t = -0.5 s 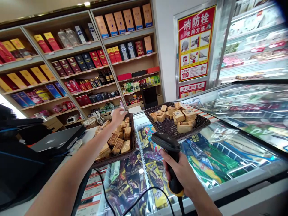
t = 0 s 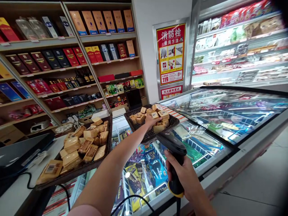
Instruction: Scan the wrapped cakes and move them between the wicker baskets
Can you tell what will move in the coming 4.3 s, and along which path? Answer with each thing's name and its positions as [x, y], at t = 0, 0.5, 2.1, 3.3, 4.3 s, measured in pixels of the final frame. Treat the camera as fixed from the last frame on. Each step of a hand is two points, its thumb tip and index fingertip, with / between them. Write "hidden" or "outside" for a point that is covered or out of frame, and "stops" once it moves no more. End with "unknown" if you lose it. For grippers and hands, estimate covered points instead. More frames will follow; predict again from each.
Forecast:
black and yellow barcode scanner: [175, 157] [169, 160] [140, 170] [153, 173] [114, 193]
wrapped tan cake: [147, 118] [140, 117] [90, 128] hidden hidden
wrapped tan cake: hidden hidden hidden [111, 123] [97, 150]
right hand: [164, 150]/[169, 165] [158, 154]/[164, 169] [128, 166]/[135, 177] [139, 170]/[147, 181] [96, 190]/[109, 207]

